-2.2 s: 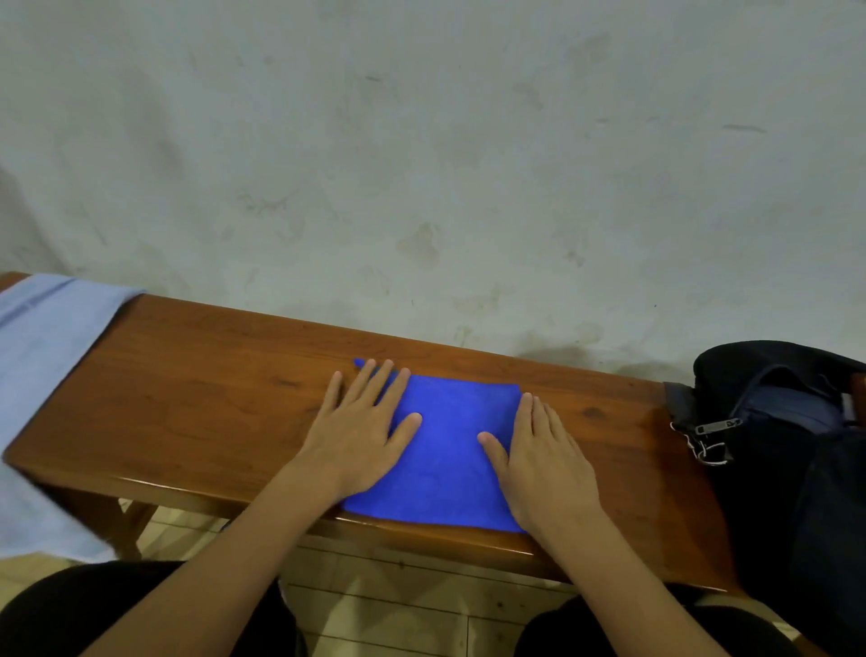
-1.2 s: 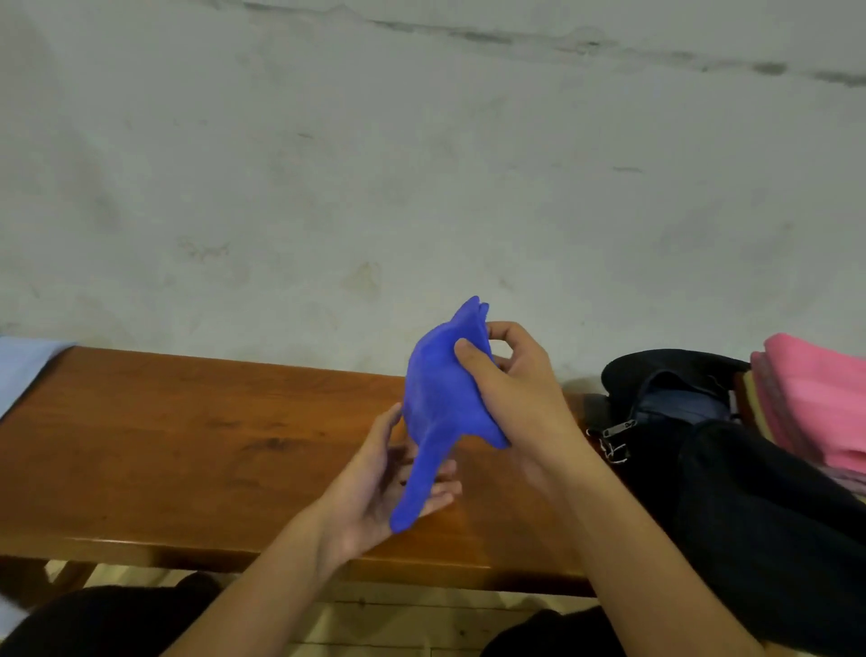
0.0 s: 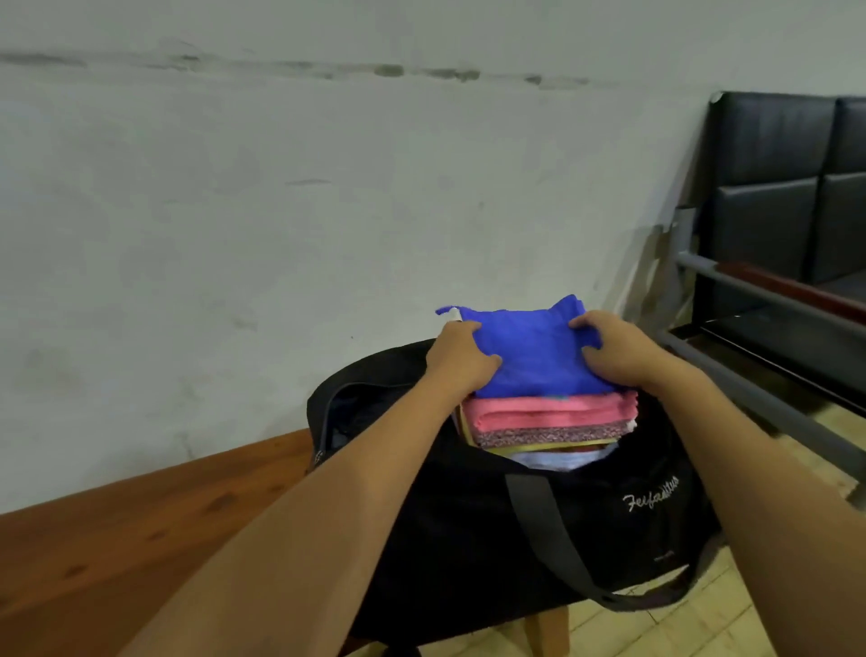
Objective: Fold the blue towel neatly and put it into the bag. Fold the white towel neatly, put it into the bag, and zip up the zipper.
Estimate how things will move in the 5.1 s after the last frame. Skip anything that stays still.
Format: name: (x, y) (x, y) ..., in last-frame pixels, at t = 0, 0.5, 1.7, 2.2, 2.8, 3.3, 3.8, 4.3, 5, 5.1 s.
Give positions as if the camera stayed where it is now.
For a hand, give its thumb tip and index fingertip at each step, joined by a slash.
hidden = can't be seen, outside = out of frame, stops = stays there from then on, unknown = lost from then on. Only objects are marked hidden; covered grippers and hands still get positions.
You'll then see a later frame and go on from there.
left hand: (494, 355)/(476, 321) (514, 354)/(504, 326) outside outside outside outside outside outside outside outside
right hand: (588, 357)/(572, 331) (525, 347)/(532, 319) outside outside outside outside outside outside (139, 556)/(95, 577) (168, 572)/(135, 573)

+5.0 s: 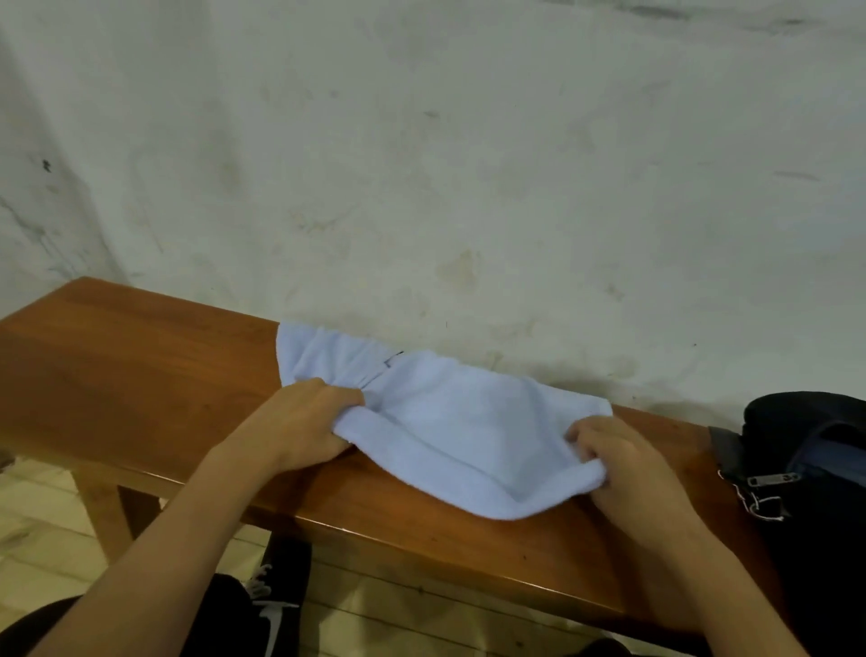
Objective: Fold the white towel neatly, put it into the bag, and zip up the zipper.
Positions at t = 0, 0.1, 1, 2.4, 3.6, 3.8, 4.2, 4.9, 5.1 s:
white towel: (447, 420) (443, 422) (457, 438) (398, 475) (450, 461) (422, 450) (395, 444) (394, 450) (394, 454)
left hand: (358, 426)/(369, 410) (357, 432)/(361, 413) (310, 421)/(309, 405) (417, 431)/(382, 378) (355, 382)/(311, 353) (305, 384)/(242, 361) (257, 366)/(254, 327) (242, 372)/(217, 337) (270, 392)/(244, 354)
right hand: (594, 465)/(576, 465) (602, 490)/(572, 472) (528, 491)/(537, 494) (509, 457)/(508, 419) (517, 452)/(528, 407) (521, 452)/(527, 405) (518, 464)/(526, 410) (505, 470)/(520, 412) (497, 476)/(516, 418)

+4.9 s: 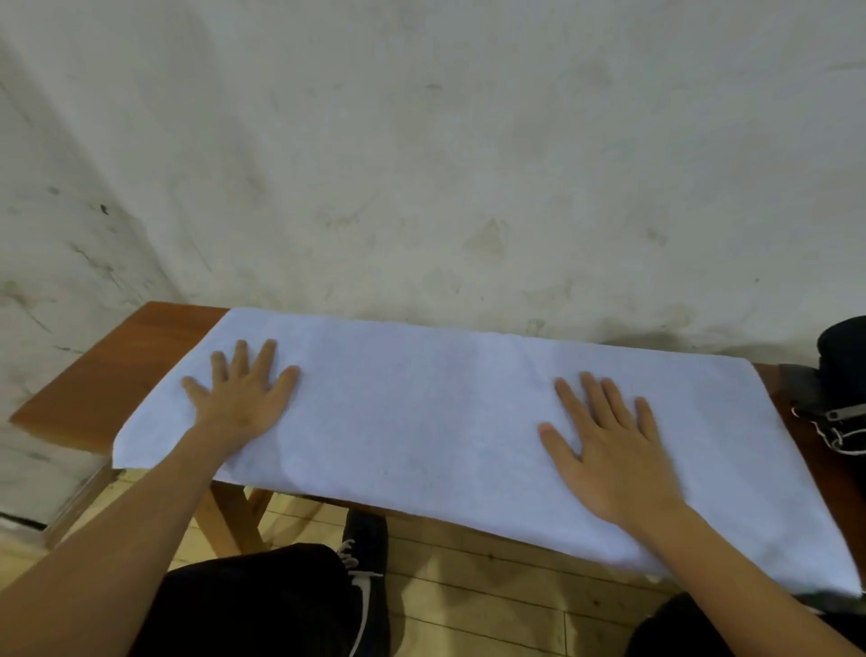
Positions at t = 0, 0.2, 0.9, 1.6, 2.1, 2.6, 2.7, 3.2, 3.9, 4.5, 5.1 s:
white towel: (440, 420) (442, 418) (474, 426) (475, 419) (446, 422) (447, 426) (437, 428) (414, 431) (427, 431) (440, 426) (440, 426)
left hand: (294, 366)/(268, 338) (321, 380)/(293, 349) (291, 396)/(239, 374) (252, 408)/(172, 401) (268, 416)/(211, 386) (454, 400)/(433, 337) (498, 398)/(474, 335) (614, 459)/(588, 385) (520, 407)/(487, 357) (331, 370)/(299, 342) (177, 387)/(172, 381)
right hand: (553, 428)/(564, 372) (545, 435)/(560, 378) (381, 409)/(400, 357) (296, 440)/(314, 383) (508, 343)/(537, 319) (558, 354)/(586, 327) (567, 359)/(594, 329) (680, 364)/(692, 355) (542, 405)/(547, 353) (351, 358)/(361, 318) (264, 339)/(262, 328)

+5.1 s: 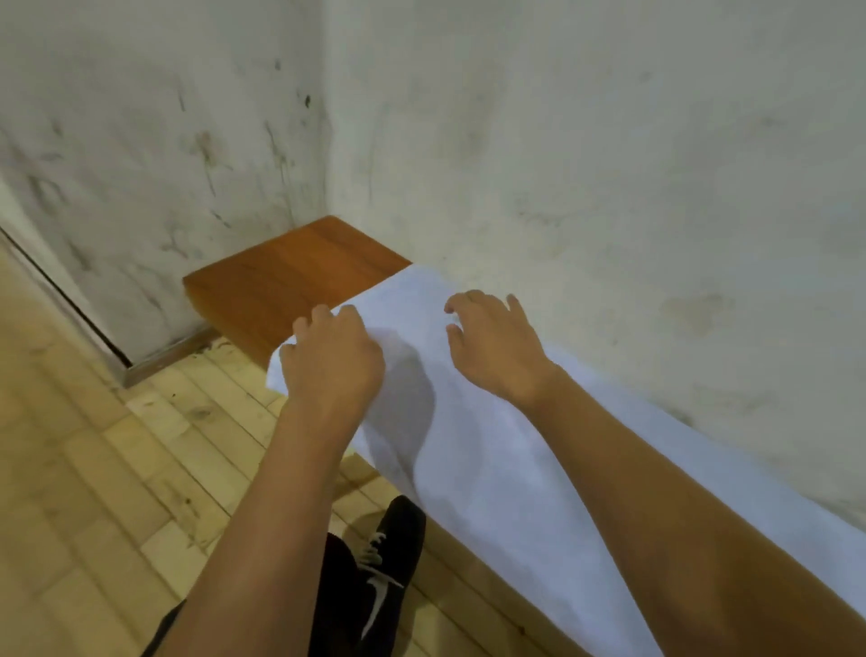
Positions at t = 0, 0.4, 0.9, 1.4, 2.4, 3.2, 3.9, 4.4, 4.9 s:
white towel: (521, 467) (479, 462) (512, 462) (597, 494) (649, 565) (593, 542) (635, 500) (651, 496) (641, 490)
left hand: (360, 336)/(350, 324) (318, 354)/(307, 347) (409, 320)/(400, 335) (584, 385)/(552, 400) outside outside (685, 579)/(693, 578) (649, 605)/(672, 609) (616, 570)/(653, 590)
right hand: (455, 323)/(450, 306) (410, 302)/(376, 264) (463, 278)/(463, 274) (579, 269)/(573, 261) outside outside outside outside outside

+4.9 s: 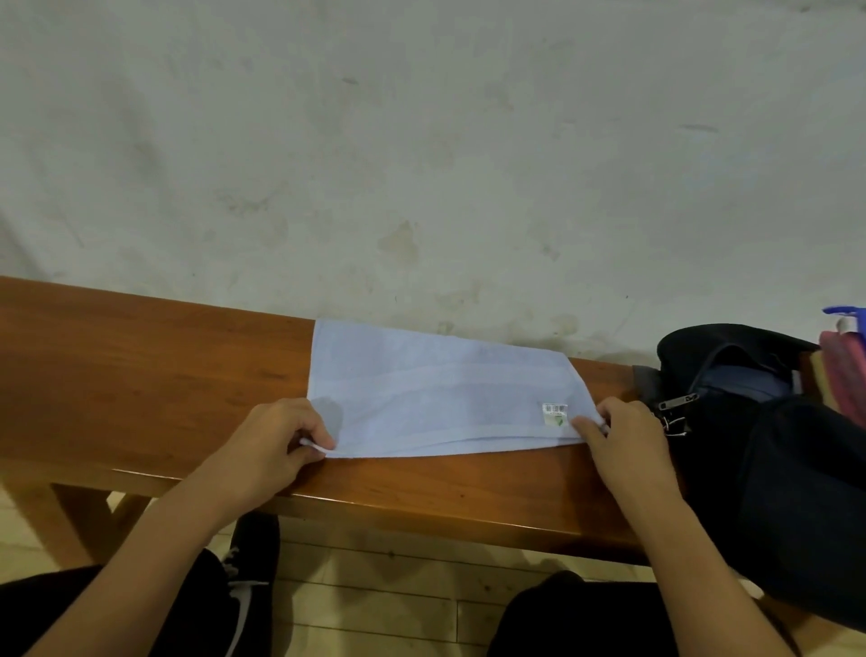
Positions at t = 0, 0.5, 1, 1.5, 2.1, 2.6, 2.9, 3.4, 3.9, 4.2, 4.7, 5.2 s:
white towel: (444, 394) (442, 392) (444, 391) (448, 392) (448, 391) (448, 391) (446, 390) (449, 379) (443, 374) (444, 376) (443, 373) (434, 397)
left hand: (322, 454)/(334, 451) (321, 461)/(334, 440) (321, 440)/(319, 437) (320, 439)/(329, 435) (316, 443)/(336, 427) (320, 440)/(334, 428) (319, 433)/(326, 433) (304, 418)/(319, 415) (294, 412)/(310, 406) (297, 413)/(310, 410) (283, 395)/(310, 378) (273, 373)/(289, 350)
right hand: (575, 414)/(591, 425) (582, 417)/(591, 419) (582, 417)/(594, 420) (588, 417)/(601, 423) (602, 416)/(598, 412) (600, 413)/(599, 403) (578, 422)/(583, 401) (602, 401)/(597, 388) (602, 403)/(594, 400) (601, 404)/(596, 408) (598, 404)/(592, 403) (584, 405)/(578, 420)

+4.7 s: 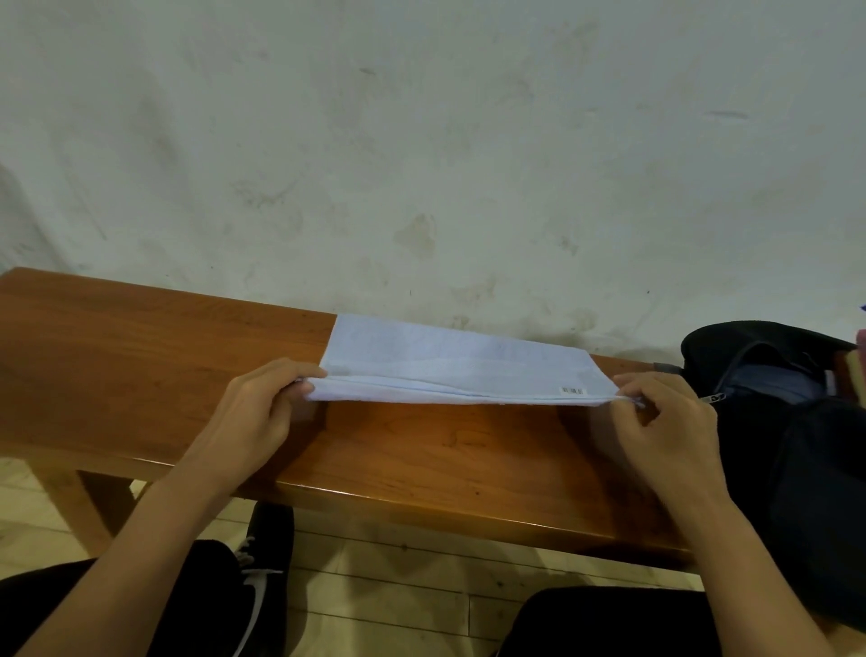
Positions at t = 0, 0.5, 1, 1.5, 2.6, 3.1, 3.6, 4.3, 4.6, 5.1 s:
white towel: (460, 368) (451, 392) (452, 398) (450, 389) (453, 367) (437, 403) (445, 416) (454, 411) (462, 409) (464, 412)
left hand: (300, 388)/(326, 372) (291, 366)/(306, 343) (302, 369)/(320, 347) (300, 366)/(311, 360) (309, 381)/(326, 378) (291, 377)/(298, 379) (301, 373)/(307, 369) (315, 320)/(319, 324) (328, 301)/(338, 319) (368, 387)/(370, 344)
right hand: (619, 402)/(613, 402) (605, 403)/(598, 418) (609, 394)/(595, 401) (615, 383)/(606, 378) (598, 394)/(589, 389) (599, 400)/(590, 414) (594, 392)/(584, 398) (622, 357)/(614, 352) (612, 344)/(601, 343) (599, 355)/(592, 365)

